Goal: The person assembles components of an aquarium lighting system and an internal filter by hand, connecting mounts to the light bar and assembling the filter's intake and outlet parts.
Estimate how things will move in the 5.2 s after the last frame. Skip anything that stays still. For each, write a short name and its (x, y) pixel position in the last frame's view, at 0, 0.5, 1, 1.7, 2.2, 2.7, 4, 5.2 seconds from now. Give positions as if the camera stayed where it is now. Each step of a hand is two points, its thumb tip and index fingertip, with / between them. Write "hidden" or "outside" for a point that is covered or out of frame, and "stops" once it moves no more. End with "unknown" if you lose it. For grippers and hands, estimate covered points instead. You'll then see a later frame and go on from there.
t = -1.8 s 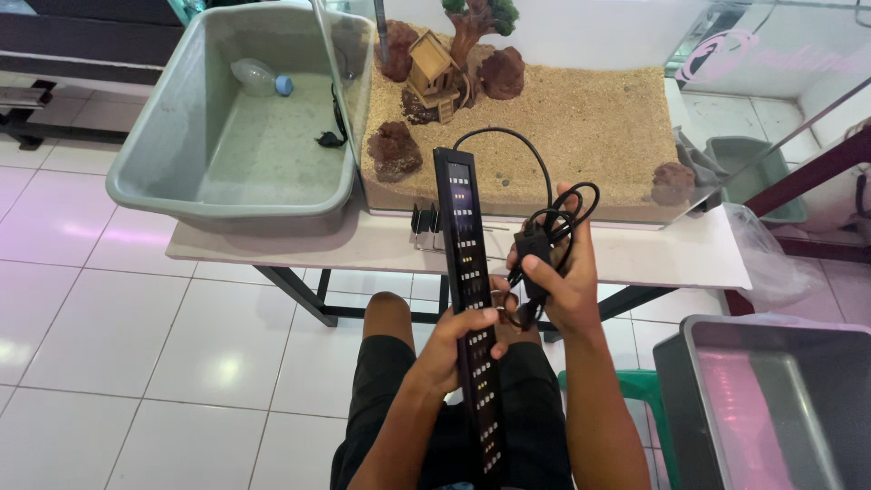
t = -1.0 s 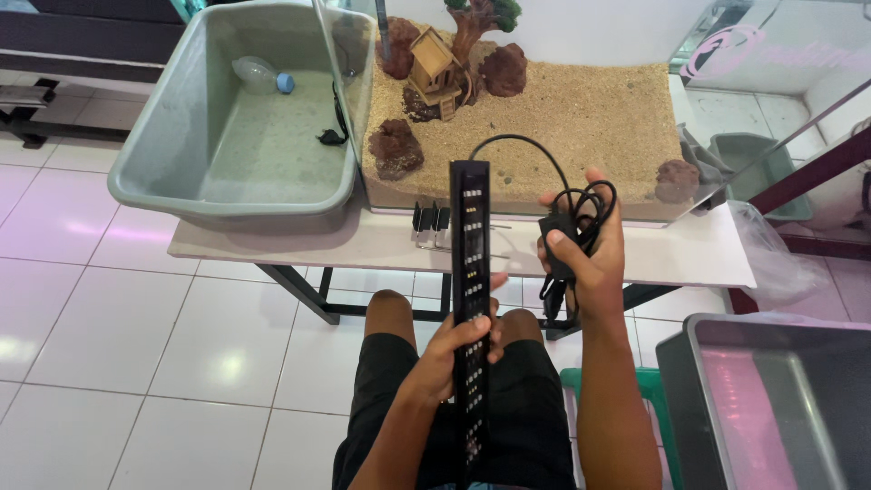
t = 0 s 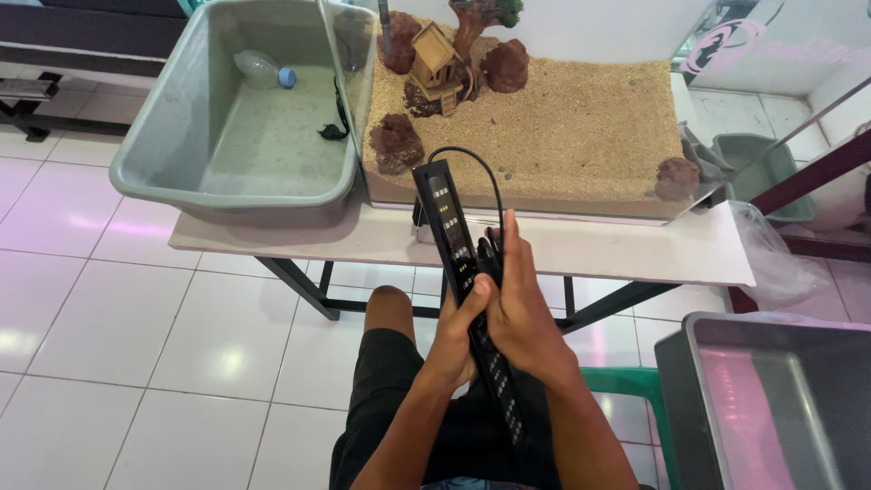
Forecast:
black LED light bar with power cord: (472, 302) (487, 319) (476, 299) (532, 298) (592, 304) (723, 365) outside outside
left hand: (486, 287)/(492, 266) (512, 328)/(508, 304) (500, 299)/(490, 282) (565, 302)/(570, 269) (652, 313)/(647, 258) (861, 402)/(851, 369) outside outside
right hand: (491, 284)/(513, 219) (483, 293)/(494, 221) (463, 363)/(504, 256) (532, 353)/(572, 276) (585, 354)/(641, 294) (697, 401)/(778, 372) outside outside

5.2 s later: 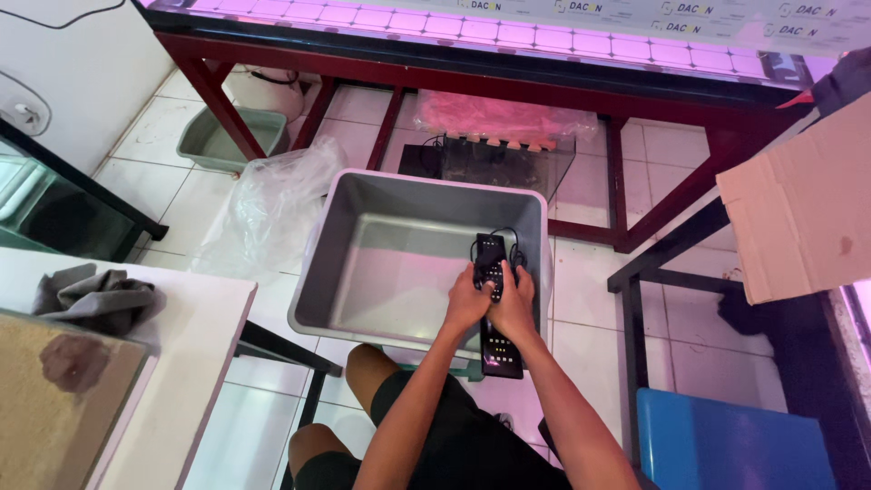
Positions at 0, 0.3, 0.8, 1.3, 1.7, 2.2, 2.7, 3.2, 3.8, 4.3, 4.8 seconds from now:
left hand: (499, 284)/(477, 264) (488, 276)/(476, 264) (426, 280)/(456, 250) (309, 357)/(331, 321) outside outside outside outside outside outside outside
right hand: (484, 298)/(506, 262) (485, 303)/(489, 263) (477, 303)/(484, 266) (371, 387)/(339, 332) outside outside outside outside outside outside outside

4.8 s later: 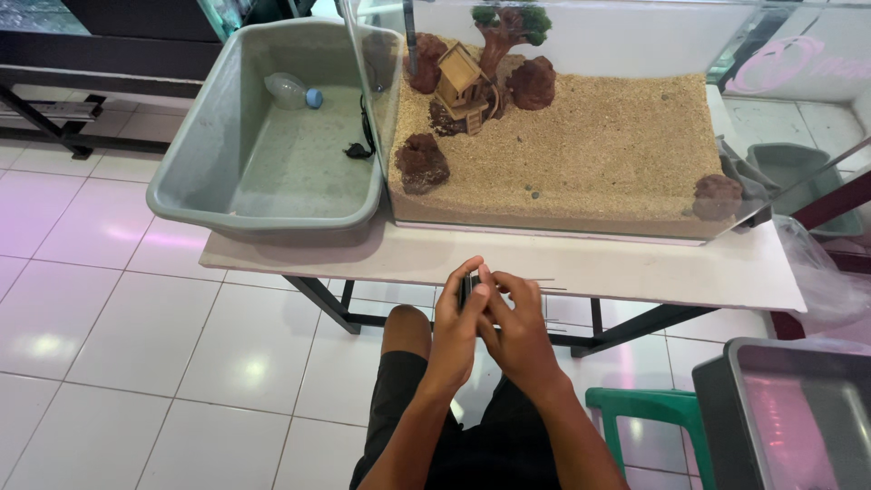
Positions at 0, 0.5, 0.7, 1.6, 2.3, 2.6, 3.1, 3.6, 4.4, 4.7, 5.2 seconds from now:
pair of black mounting brackets with wire legs: (472, 287) (490, 283) (500, 281) (507, 280) (506, 283) (507, 279) (492, 278) (491, 268) (689, 289) (825, 363) outside
left hand: (483, 293)/(479, 266) (497, 290)/(489, 253) (493, 287)/(498, 256) (498, 280)/(509, 255) (498, 275)/(510, 262) (502, 270)/(516, 261) (489, 269)/(479, 248) (462, 279)/(483, 249) (646, 292)/(639, 255) (768, 350)/(768, 313) outside
right hand: (472, 314)/(481, 277) (493, 309)/(498, 273) (494, 307)/(504, 272) (490, 312)/(509, 270) (483, 314)/(503, 304) (485, 313)/(504, 289) (499, 305)/(512, 283) (488, 322)/(492, 292) (632, 334)/(672, 293) (720, 389)/(772, 378) outside

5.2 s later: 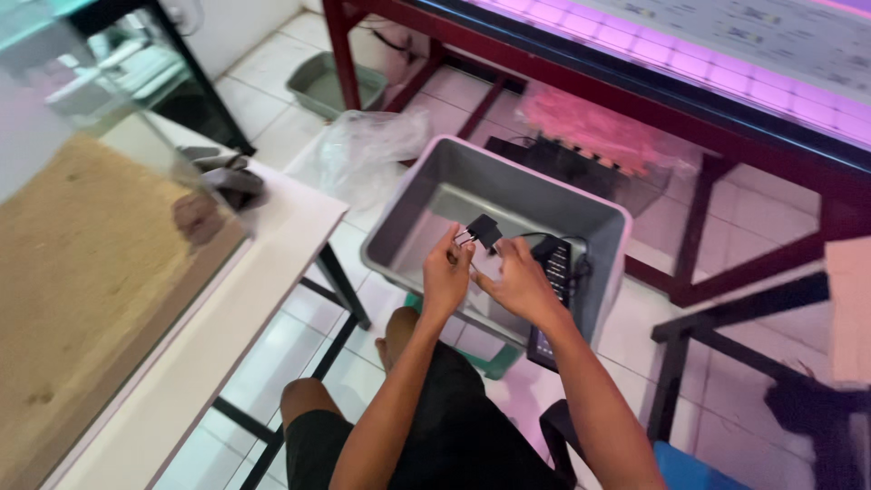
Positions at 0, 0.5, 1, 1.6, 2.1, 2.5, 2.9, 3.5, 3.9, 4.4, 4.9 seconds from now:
pair of black mounting brackets with wire legs: (479, 235) (489, 250) (488, 256) (495, 301) (496, 310) (497, 315) (497, 315) hidden hidden hidden hidden
left hand: (474, 250)/(457, 229) (484, 276)/(476, 260) (486, 278)/(482, 268) (485, 288)/(486, 284) (495, 288)/(490, 286) (493, 253)/(490, 226) (400, 254)/(412, 255) (114, 462)/(134, 426) outside outside outside
right hand: (475, 285)/(496, 259) (496, 287)/(503, 261) (496, 300)/(502, 269) (487, 291)/(483, 287) (479, 298)/(484, 293) (485, 259)/(485, 231) (436, 287)/(436, 253) (200, 418)/(182, 390) outside outside outside

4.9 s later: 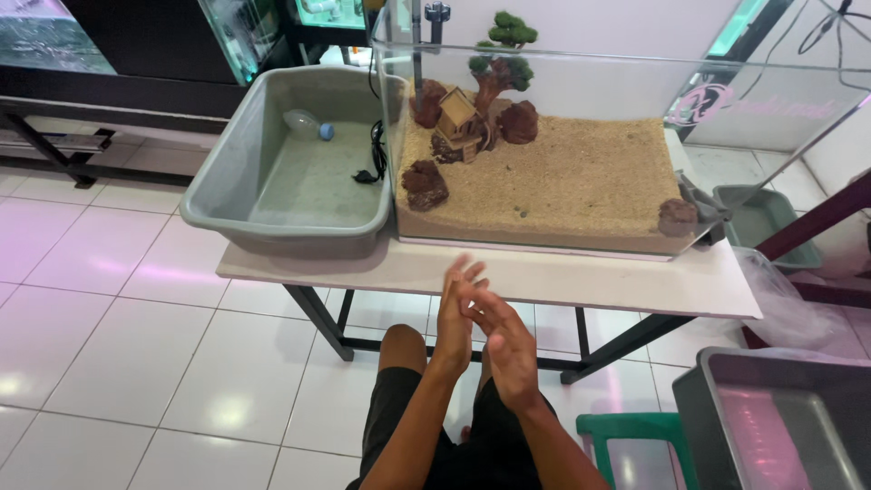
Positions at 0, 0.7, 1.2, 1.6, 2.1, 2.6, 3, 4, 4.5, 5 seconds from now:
aquarium filter with white lid, tubes and cord: (399, 20) (399, 20) (399, 20) (399, 20) (399, 20) (388, 24) (387, 38) outside outside outside
small dark filter skimmer cap: (437, 12) (437, 12) (437, 12) (437, 12) (437, 12) (434, 8) outside outside outside outside
left hand: (455, 283)/(470, 263) (476, 224)/(490, 217) (461, 160)/(473, 159) outside outside outside outside outside (350, 25)/(335, 15) (364, 66)/(357, 56)
right hand: (497, 344)/(479, 300) (486, 242)/(475, 230) (476, 158)/(464, 150) (476, 12)/(464, 1) outside outside (403, 6)/outside outside outside outside

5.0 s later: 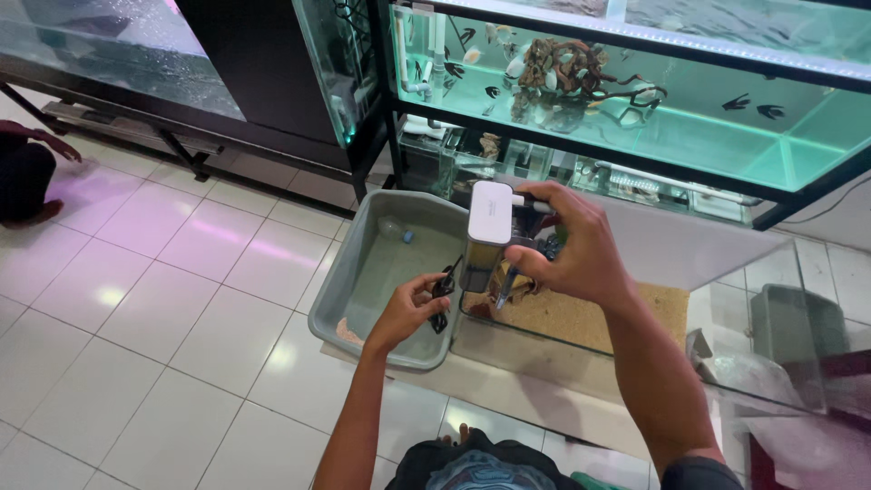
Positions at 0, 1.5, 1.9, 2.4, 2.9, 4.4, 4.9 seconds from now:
aquarium filter with white lid, tubes and cord: (493, 241) (497, 456) outside (499, 457) (495, 469) (500, 448) (510, 440)
small dark filter skimmer cap: (547, 248) (536, 465) outside (536, 488) (537, 473) (570, 413) (577, 394)
left hand: (452, 311)/(448, 284) (458, 435)/(489, 409) outside/(500, 452) (501, 462)/(502, 415) (496, 467)/(498, 434) (492, 438)/(498, 416) (499, 426)/(507, 410)
right hand: (501, 261)/(518, 199) (500, 482)/(513, 434) outside/(509, 456) (529, 450)/(513, 418) (566, 473)/(518, 413) (562, 434)/(577, 416) (570, 409)/(585, 401)

